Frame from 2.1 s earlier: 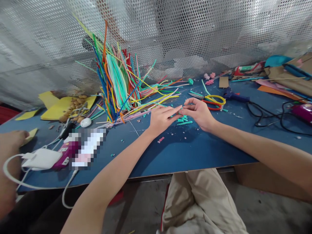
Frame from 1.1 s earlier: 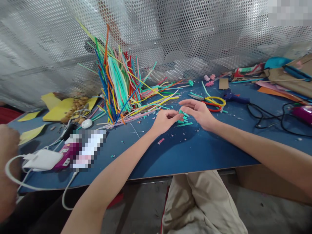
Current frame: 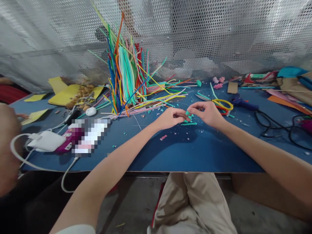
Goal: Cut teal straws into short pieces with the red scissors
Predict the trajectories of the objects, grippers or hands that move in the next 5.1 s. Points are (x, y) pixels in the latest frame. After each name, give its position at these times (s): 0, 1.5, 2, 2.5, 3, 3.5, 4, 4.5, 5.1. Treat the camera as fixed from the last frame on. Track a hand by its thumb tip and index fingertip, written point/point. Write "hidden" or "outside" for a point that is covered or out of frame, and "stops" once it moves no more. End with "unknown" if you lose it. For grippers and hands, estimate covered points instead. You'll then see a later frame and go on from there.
red and yellow scissors: (216, 105) hidden (212, 104) (218, 89) (201, 111) (200, 113) (201, 114) (252, 79) (216, 88)
short teal pipe-cleaner piece: (187, 113) (187, 110) (180, 104) (178, 101) (178, 104) (181, 106) (180, 107) (176, 97) (176, 101)
left hand: (185, 120)/(191, 120) (188, 113)/(186, 120) (182, 107)/(180, 113) (181, 104)/(179, 109) (182, 106)/(182, 111) (186, 108)/(183, 115) (184, 110)/(181, 117) (178, 99)/(180, 104) (177, 103)/(174, 106)
right hand: (188, 110)/(188, 113) (197, 106)/(196, 105) (215, 109)/(214, 101) (211, 94)/(221, 97) (195, 120)/(203, 115) (194, 123)/(201, 118) (194, 122)/(205, 120) (253, 68)/(246, 82) (209, 96)/(214, 96)

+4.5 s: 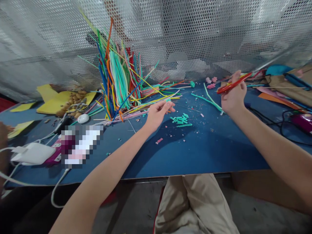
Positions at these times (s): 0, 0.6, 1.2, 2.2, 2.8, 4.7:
red and yellow scissors: (241, 79) (208, 89) (201, 89) (216, 87) (191, 105) (195, 103)
short teal pipe-cleaner piece: (169, 100) (169, 104) hidden (165, 121) stops
left hand: (171, 102)/(174, 106) (171, 106)/(168, 109) (167, 116)/(171, 115) (169, 106)/(168, 105) (177, 108)/(174, 100) (166, 108)/(166, 110)
right hand: (241, 69)/(236, 82) (202, 96)/(207, 97) (200, 97)/(202, 93) (201, 94)/(208, 95) (180, 116)/(187, 109) (182, 112)/(190, 108)

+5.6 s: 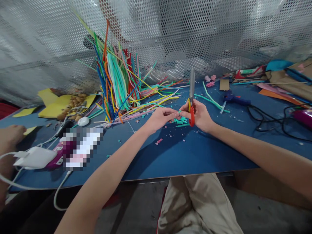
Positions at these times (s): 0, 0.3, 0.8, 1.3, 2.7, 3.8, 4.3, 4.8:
red and yellow scissors: (192, 103) (190, 103) (191, 104) (190, 106) (191, 115) (188, 115) (193, 104) (200, 103)
short teal pipe-cleaner piece: (179, 112) (179, 113) (180, 114) (180, 114) (173, 108) (171, 107) hidden hidden
left hand: (181, 114)/(180, 117) (182, 115)/(180, 118) (182, 116)/(181, 118) (183, 117)/(182, 119) (176, 111)/(175, 116) (174, 110)/(172, 114) (174, 110)/(173, 113) (161, 117)/(161, 118)
right hand: (180, 115)/(185, 109) (180, 113)/(186, 109) (180, 114)/(187, 109) (179, 115)/(186, 110) (185, 126)/(189, 120) (181, 124)/(191, 120) (185, 111)/(195, 111) (196, 108)/(204, 105)

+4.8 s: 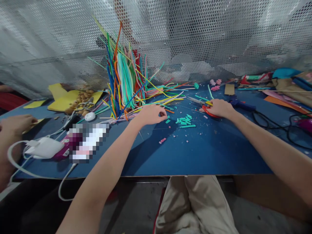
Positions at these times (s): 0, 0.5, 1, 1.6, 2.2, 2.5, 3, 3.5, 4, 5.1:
red and yellow scissors: (204, 106) (204, 105) (205, 106) (205, 106) (205, 106) (205, 106) (210, 105) (209, 108) (215, 109) (215, 109)
left hand: (165, 117)/(165, 118) (163, 120)/(167, 116) (167, 123)/(170, 120) (157, 94)/(155, 84) (170, 115)/(168, 116) (163, 104)/(164, 97) (168, 113)/(173, 114) (178, 119)/(177, 120) (177, 117)/(179, 114) (171, 123)/(170, 123)
right hand: (200, 110)/(208, 108) (200, 111)/(209, 109) (200, 111)/(209, 108) (200, 111)/(209, 108) (199, 111)/(209, 108) (201, 110)/(211, 108) (205, 110)/(215, 107) (209, 112)/(213, 107) (192, 113)/(188, 108) (199, 102)/(198, 102)

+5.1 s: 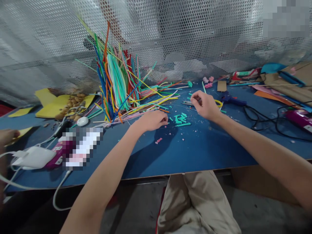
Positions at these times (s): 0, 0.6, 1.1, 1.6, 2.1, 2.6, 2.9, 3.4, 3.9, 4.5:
red and yellow scissors: (209, 105) (209, 105) (209, 105) (209, 105) (209, 105) (209, 105) (203, 107) (200, 102) (189, 108) (186, 113)
short teal pipe-cleaner piece: hidden (179, 105) (178, 108) (179, 109) (179, 110) (173, 105) (170, 103) (167, 102) (169, 102) (172, 105)
left hand: (166, 123)/(165, 123) (176, 108)/(175, 110) (179, 110)/(175, 111) (180, 112)/(178, 112) (182, 113)/(179, 114) (178, 115)/(176, 116) (171, 106)/(170, 109) (168, 104)/(168, 106) (170, 104)/(169, 106) (173, 107)/(172, 109)
right hand: (192, 100)/(191, 101) (180, 107)/(181, 110) (179, 112)/(179, 114) (179, 114)/(183, 117) (181, 111)/(178, 111) (184, 111)/(183, 110) (205, 107)/(202, 103) (203, 106)/(204, 99) (186, 117)/(192, 114) (182, 122)/(190, 119)

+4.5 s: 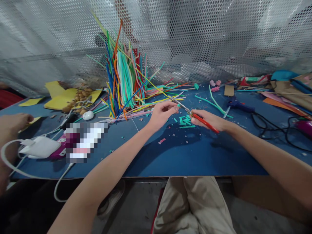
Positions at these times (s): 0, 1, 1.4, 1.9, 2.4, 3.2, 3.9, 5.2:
red and yellow scissors: (193, 114) (190, 116) (200, 104) (210, 104) stops
left hand: (180, 108)/(179, 110) (180, 108)/(178, 110) (174, 110)/(172, 112) (162, 114)/(159, 116) (166, 124)/(168, 120) (140, 76)/(140, 76) (173, 125)/(173, 125) (151, 96)/(149, 89)
right hand: (188, 124)/(196, 122) (184, 124)/(193, 123) (193, 110)/(200, 111) (205, 109)/(213, 107) (206, 109)/(210, 104) (220, 87)/(213, 88) (183, 121)/(184, 122) (206, 118)/(207, 117)

